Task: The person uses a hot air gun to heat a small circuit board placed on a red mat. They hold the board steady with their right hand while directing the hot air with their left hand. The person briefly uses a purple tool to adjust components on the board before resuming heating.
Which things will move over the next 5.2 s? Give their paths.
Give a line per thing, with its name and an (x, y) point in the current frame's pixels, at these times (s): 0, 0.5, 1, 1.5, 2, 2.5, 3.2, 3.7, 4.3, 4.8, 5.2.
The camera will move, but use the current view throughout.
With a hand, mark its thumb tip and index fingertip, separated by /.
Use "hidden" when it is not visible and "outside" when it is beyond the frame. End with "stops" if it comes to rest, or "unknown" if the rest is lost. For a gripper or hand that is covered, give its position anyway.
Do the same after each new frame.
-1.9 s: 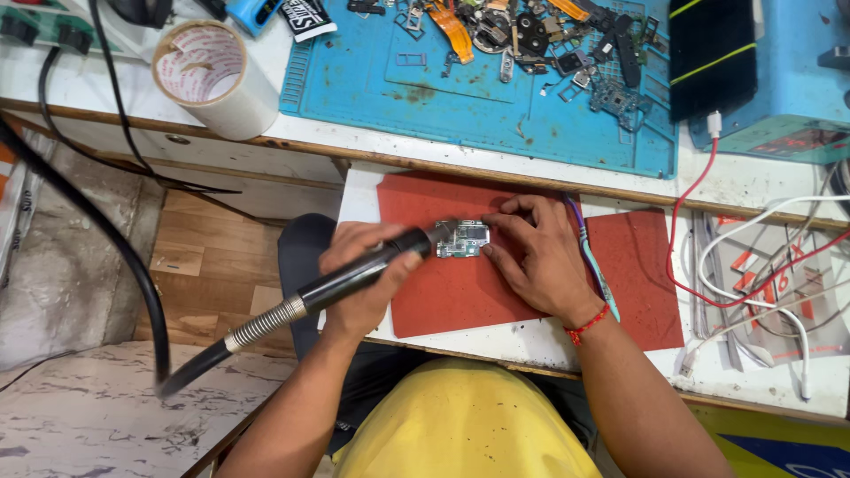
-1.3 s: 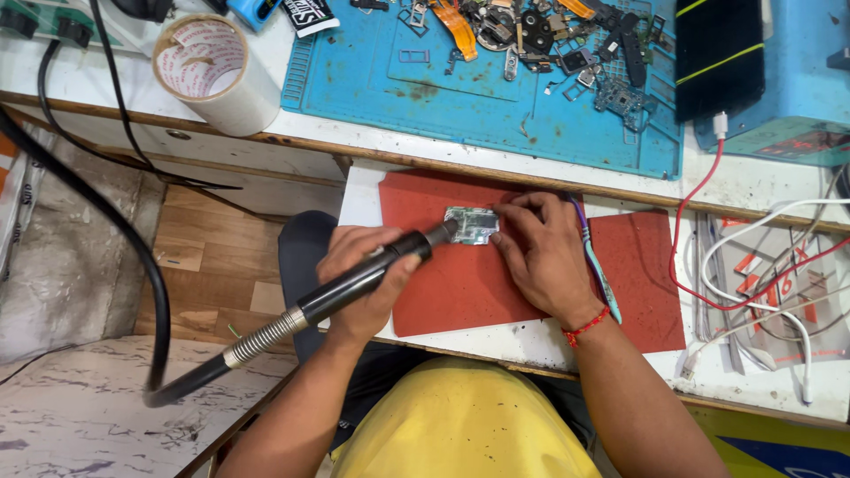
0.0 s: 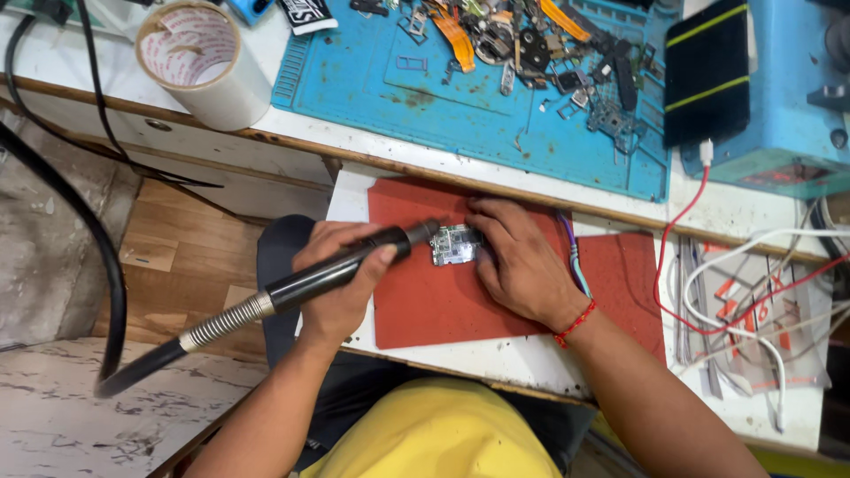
black hot air gun handpiece: (321, 276) (330, 292) (323, 295) (327, 295) (314, 285) (307, 282) (304, 281) (313, 280) (326, 292) (326, 298) (369, 351)
small green circuit board: (457, 244) (453, 238) (448, 239) (448, 244) (449, 245) (453, 235) (456, 235) (451, 238) (444, 239) (447, 243) (496, 336)
left hand: (393, 250)/(377, 233) (409, 279)/(395, 250) (406, 282)/(390, 254) (408, 277)/(393, 253) (390, 256)/(372, 235) (384, 251)/(364, 233) (378, 243)/(361, 229) (391, 253)/(374, 233) (410, 273)/(392, 249) (407, 284)/(392, 258) (440, 336)/(427, 317)
right hand: (483, 255)/(470, 218) (477, 250)/(474, 215) (474, 249)/(470, 216) (476, 252)/(472, 219) (475, 252)/(476, 221) (480, 248)/(476, 212) (482, 246)/(476, 213) (475, 247)/(475, 212) (475, 251)/(471, 219) (479, 253)/(472, 220) (518, 347)/(519, 313)

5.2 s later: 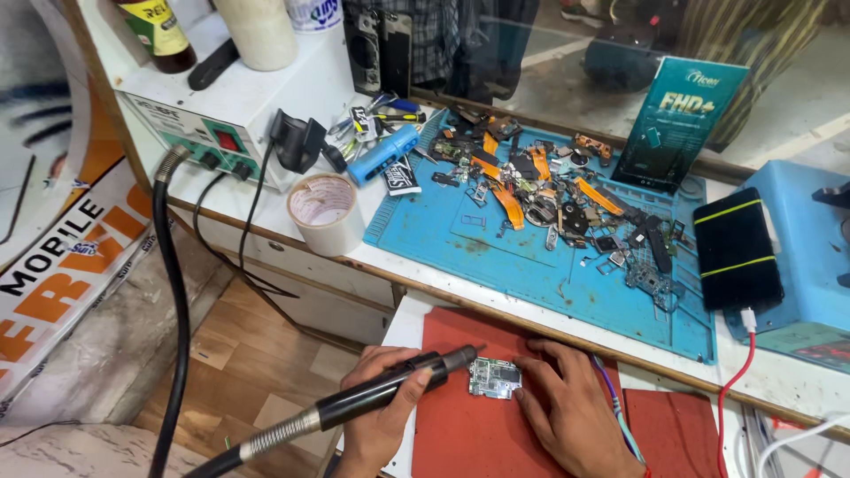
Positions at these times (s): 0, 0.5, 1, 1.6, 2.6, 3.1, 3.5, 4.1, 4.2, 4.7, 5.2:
black hot air gun handpiece: (363, 397) (377, 391) (306, 329) (311, 345) (316, 347) (307, 344) (301, 341) (309, 340) (294, 335) (297, 332) (303, 342)
small green circuit board: (494, 378) (502, 372) (502, 372) (440, 281) stops
left hand: (436, 380)/(423, 360) (435, 365)/(428, 345) (386, 306)/(380, 288) (387, 316)/(373, 293) (385, 310)/(368, 287) (377, 308)/(363, 287) stops
right hand: (519, 389)/(519, 354) (538, 387)/(549, 347) (848, 179)/outside (472, 295)/(462, 259) stops

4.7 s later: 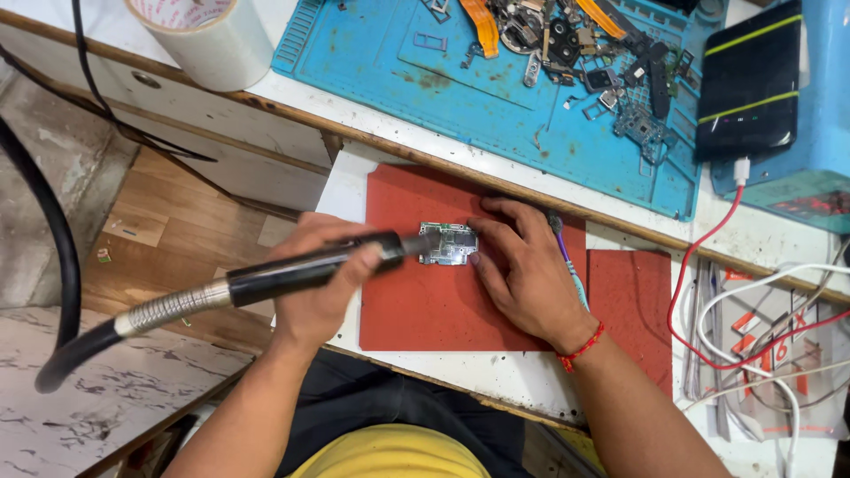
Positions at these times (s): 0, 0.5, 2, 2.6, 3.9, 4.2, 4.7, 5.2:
black hot air gun handpiece: (292, 272) (298, 283) (309, 293) (269, 274) (298, 286) (307, 290) (304, 297) (299, 290)
left hand: (385, 259)/(374, 238) (380, 260)/(371, 238) (387, 257)/(371, 234) (362, 245)/(351, 229) (383, 261)/(373, 241) (382, 259)/(371, 241) (382, 263)/(370, 240) (377, 259)/(364, 239)

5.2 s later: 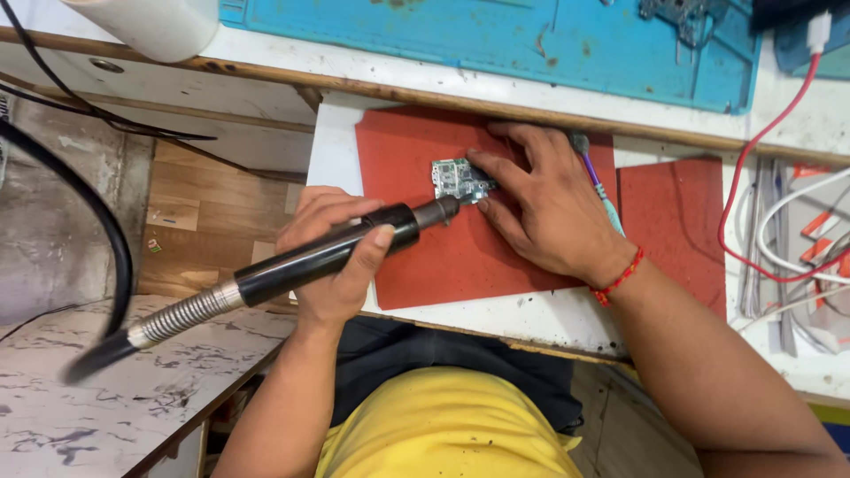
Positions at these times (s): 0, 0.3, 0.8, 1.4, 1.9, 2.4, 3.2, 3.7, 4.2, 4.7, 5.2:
black hot air gun handpiece: (300, 263) (274, 259) (287, 261) (287, 249) (293, 255) (303, 259) (311, 273) (293, 260) (297, 257) (304, 260) (306, 265)
small green circuit board: (464, 179) (463, 182) (467, 181) (461, 192) (453, 200) (449, 199) (460, 183) (464, 179) (463, 186) (459, 192) (457, 191)
left hand: (375, 218)/(361, 198) (354, 211)/(342, 196) (364, 216)/(350, 197) (382, 220)/(367, 195) (388, 226)/(372, 199) (395, 231)/(378, 204) (385, 228)/(369, 205) (364, 209)/(350, 191) (370, 215)/(359, 194) (376, 217)/(364, 200) (383, 228)/(372, 206)

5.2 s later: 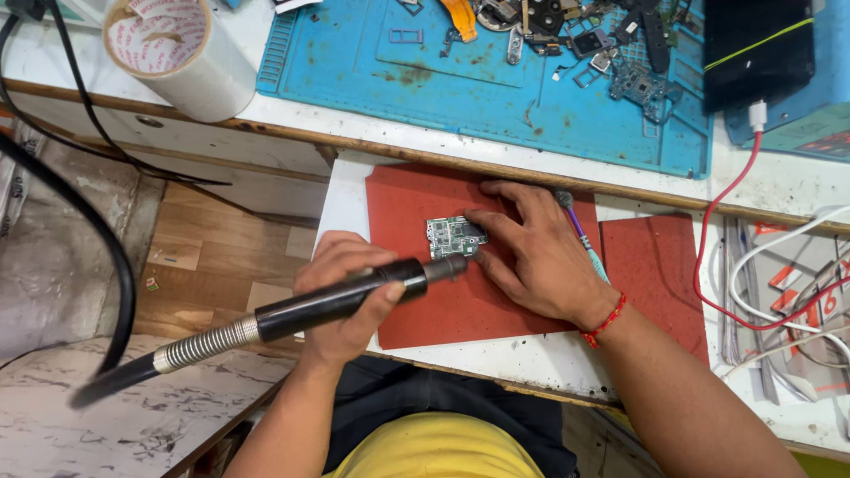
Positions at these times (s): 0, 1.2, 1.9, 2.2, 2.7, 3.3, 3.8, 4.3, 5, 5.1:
black hot air gun handpiece: (317, 304) (317, 302) (318, 303) (316, 295) (316, 296) (294, 300) (296, 294) (299, 301) (290, 284) (313, 299)
left hand: (390, 270)/(379, 250) (388, 265)/(373, 245) (393, 266)/(375, 246) (394, 259)/(374, 237) (396, 265)/(378, 244) (381, 264)/(366, 243) (382, 262)/(364, 239) (383, 269)/(368, 247) (374, 253)/(362, 236) (388, 262)/(371, 243)
right hand: (481, 258)/(471, 213) (479, 258)/(468, 212) (486, 246)/(478, 210) (485, 246)/(472, 211) (483, 246)/(475, 210) (487, 243)/(483, 199) (483, 248)/(475, 197) (486, 249)/(475, 202) stops

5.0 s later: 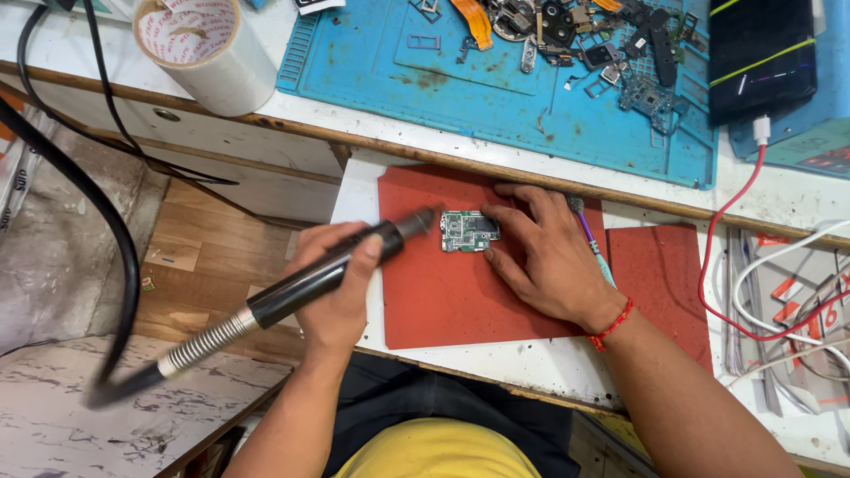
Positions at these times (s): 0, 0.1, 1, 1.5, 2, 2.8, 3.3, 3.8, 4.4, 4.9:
black hot air gun handpiece: (305, 283) (328, 298) (326, 290) (325, 295) (324, 293) (336, 304) (344, 304) (337, 304) (313, 284) (311, 292)
small green circuit board: (470, 230) (468, 232) (460, 248) (458, 243) (456, 242) (463, 235) (465, 235) (474, 228) (471, 236) (472, 236)
left hand: (389, 255)/(376, 239) (402, 264)/(386, 245) (414, 267)/(395, 244) (411, 273)/(393, 248) (410, 272)/(391, 248) (412, 270)/(395, 251) (421, 277)/(405, 252) (406, 268)/(394, 258) (395, 260)/(380, 244) (391, 275)/(374, 254)
right hand: (491, 255)/(488, 208) (491, 258)/(485, 212) (489, 258)/(482, 224) (488, 255)/(486, 221) (489, 254)/(483, 221) (494, 247)/(488, 210) (495, 247)/(489, 211) (495, 252)/(493, 202) (494, 260)/(480, 215) (494, 259)/(483, 214)

